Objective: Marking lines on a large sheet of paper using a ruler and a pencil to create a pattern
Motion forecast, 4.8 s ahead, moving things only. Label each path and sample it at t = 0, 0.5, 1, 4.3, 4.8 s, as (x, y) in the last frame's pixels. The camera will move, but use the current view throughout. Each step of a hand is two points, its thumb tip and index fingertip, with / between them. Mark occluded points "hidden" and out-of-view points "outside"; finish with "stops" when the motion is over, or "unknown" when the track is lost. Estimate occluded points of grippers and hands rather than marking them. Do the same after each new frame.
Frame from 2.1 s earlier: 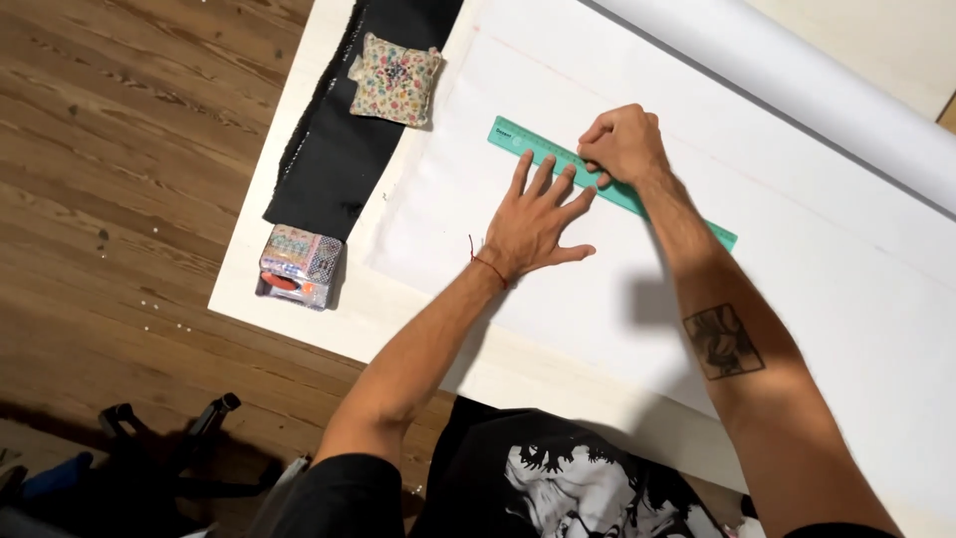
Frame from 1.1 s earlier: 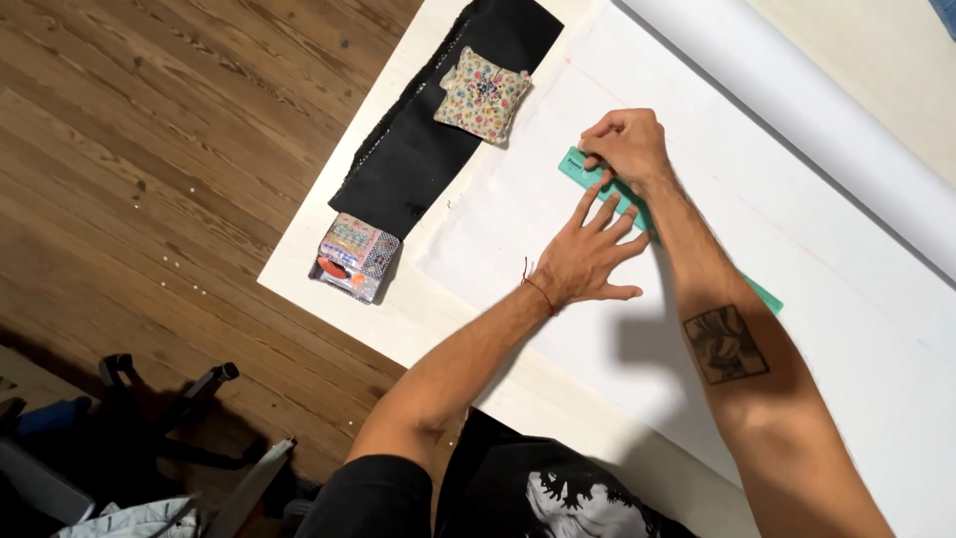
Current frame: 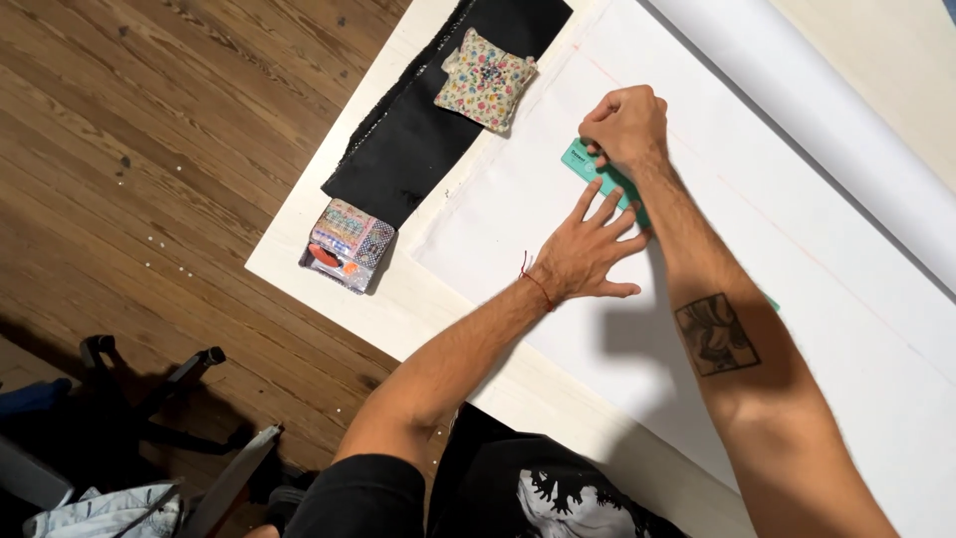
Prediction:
small red marking chalk: (581, 136) (603, 112) (704, 365) hidden hidden
left hand: (639, 292)/(639, 236) (639, 289)/(648, 229) (643, 290)/(651, 246) outside outside
right hand: (587, 129)/(586, 135) (604, 114)/(604, 108) (709, 368)/(711, 352) unknown

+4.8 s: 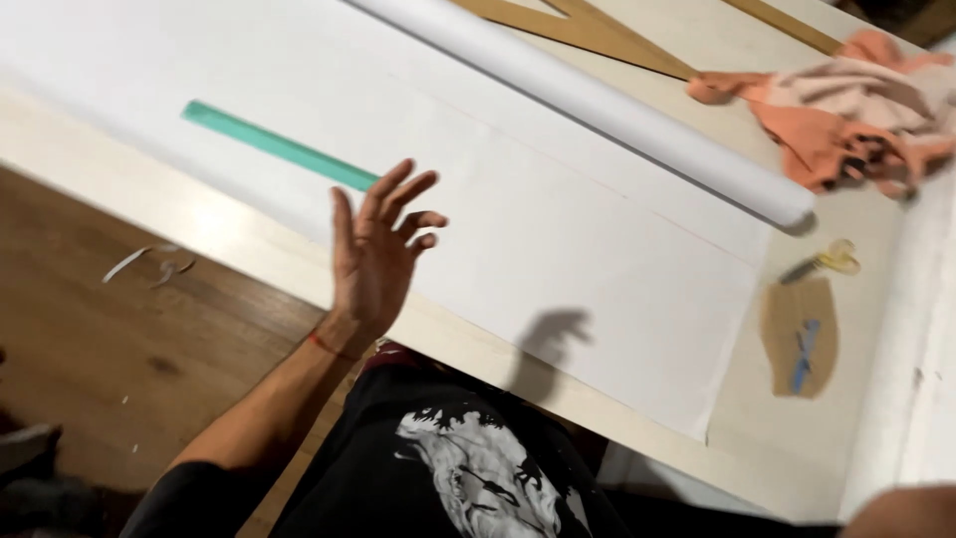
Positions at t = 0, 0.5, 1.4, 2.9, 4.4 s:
green plastic ruler: (293, 151) (293, 151) (311, 170) (606, 344) (617, 345)
left hand: (328, 190)/(408, 160) (287, 193)/(365, 148) (349, 245)/(343, 180) (619, 376)/(611, 355) (488, 296)/(476, 260)

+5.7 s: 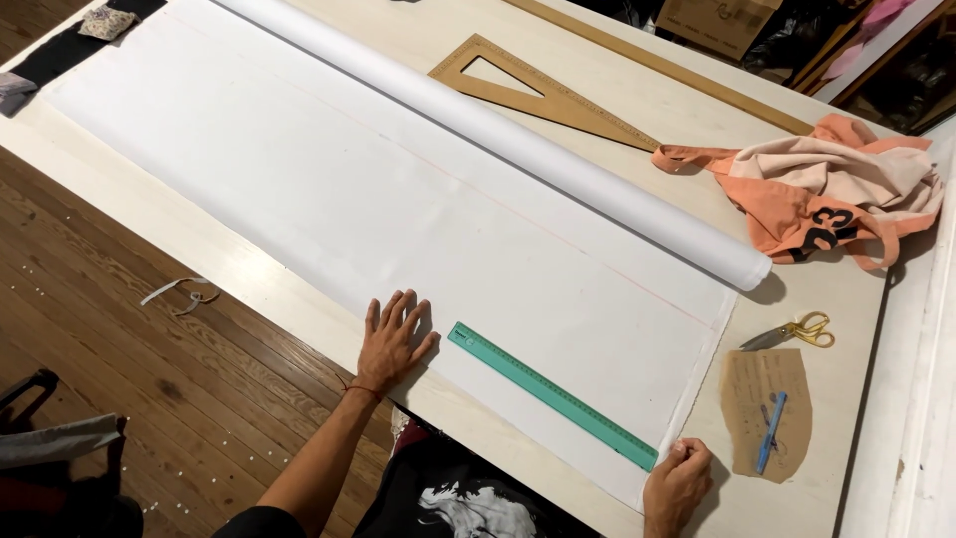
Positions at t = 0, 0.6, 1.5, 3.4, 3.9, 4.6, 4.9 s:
small red marking chalk: hidden hidden (667, 460) (694, 478) (641, 447) hidden hidden
left hand: (437, 336)/(426, 300) (412, 244)/(456, 235) (407, 298)/(485, 280) (310, 139)/(358, 96) (495, 389)/(510, 336) (530, 448)/(546, 411) (546, 455)/(561, 414)
right hand: (681, 447)/(682, 442) (731, 443)/(735, 446) (670, 461)/(670, 461) (702, 480)/(700, 478) (653, 454)/(651, 446) (616, 427)/(616, 424) (626, 475)/(625, 473)

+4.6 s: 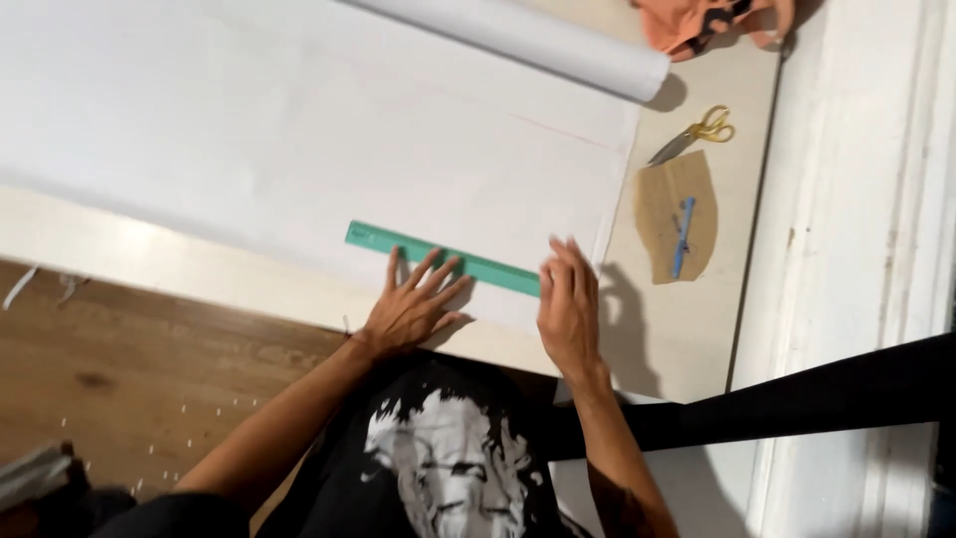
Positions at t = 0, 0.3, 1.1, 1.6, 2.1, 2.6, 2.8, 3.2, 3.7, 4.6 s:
green plastic ruler: (466, 265) (486, 264) (489, 274) stops
left hand: (465, 320)/(472, 281) (483, 322)/(488, 280) (482, 330)/(492, 290) (568, 336)/(571, 346) (577, 475)/(735, 335) (441, 373)/(505, 338) (592, 351)/(650, 298) outside (326, 265)/(317, 240) (485, 334)/(491, 290)
right hand: (536, 276)/(536, 273) (559, 315)/(559, 313) (570, 327)/(569, 312) (557, 321)/(555, 313) (502, 342)/(510, 321) (510, 297)/(507, 287) (481, 306)/(473, 289) (435, 315)/(435, 312) (442, 361)/(440, 359) (589, 338)/(585, 335)

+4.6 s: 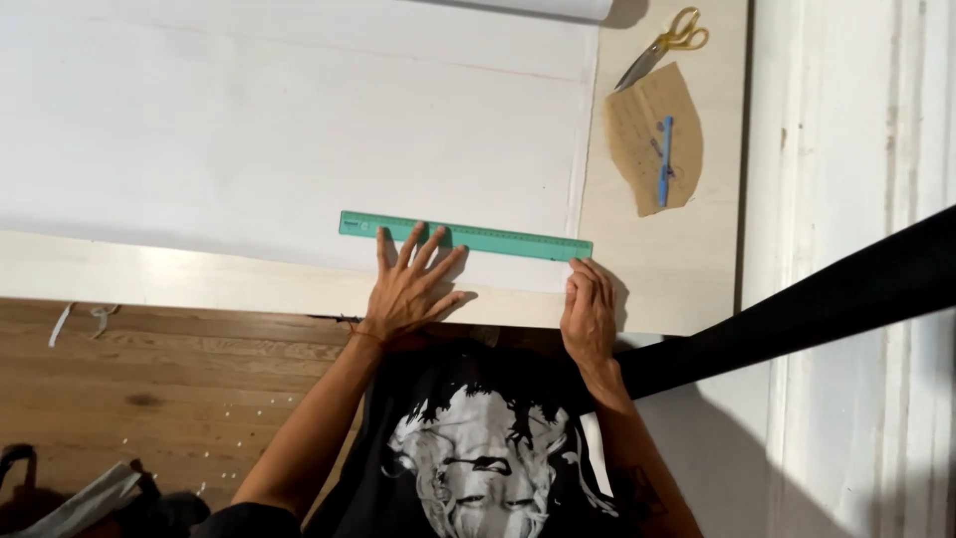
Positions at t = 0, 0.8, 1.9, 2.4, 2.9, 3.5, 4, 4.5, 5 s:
small red marking chalk: hidden hidden (497, 221) (492, 223) (493, 221) (493, 217) (494, 220) (445, 209) (428, 215)
right hand: (571, 284)/(568, 281) (570, 282)/(568, 281) (494, 218)/(497, 215) (496, 225)/(493, 220) (497, 223)/(494, 218) (495, 219)/(494, 213) (497, 223)/(493, 217) (437, 213)/(440, 204) (428, 219)/(427, 213)

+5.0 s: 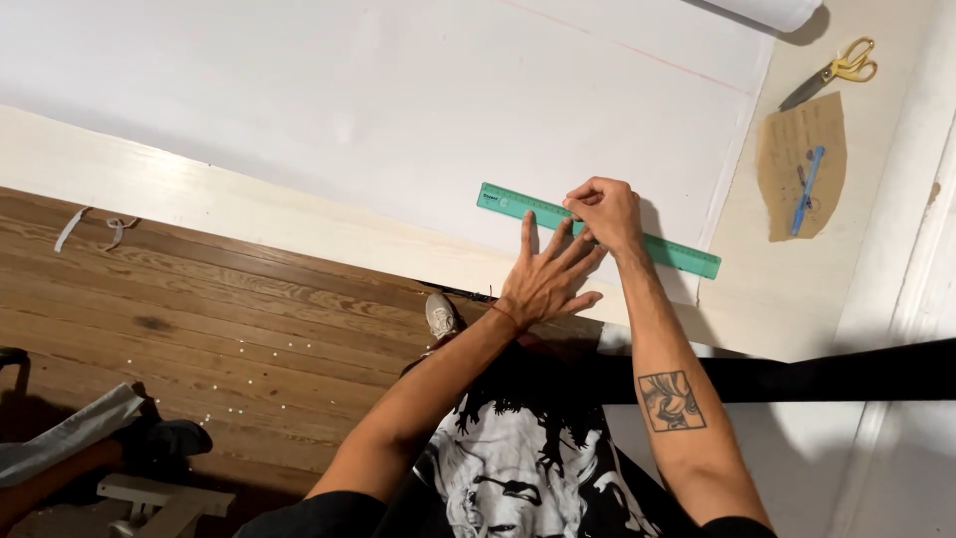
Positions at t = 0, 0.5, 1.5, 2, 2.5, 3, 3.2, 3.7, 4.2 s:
small red marking chalk: (566, 202) (564, 201) (565, 199) (555, 183) (497, 176) (497, 177) (497, 179) (500, 177) (529, 140)
right hand: (567, 206)/(564, 198) (565, 206)/(562, 198) (566, 206)/(561, 201) (554, 187)/(553, 182) (499, 179)/(498, 176) (500, 177)/(499, 173) (499, 179)/(497, 175) (503, 177)/(501, 174) (529, 141)/(534, 135)

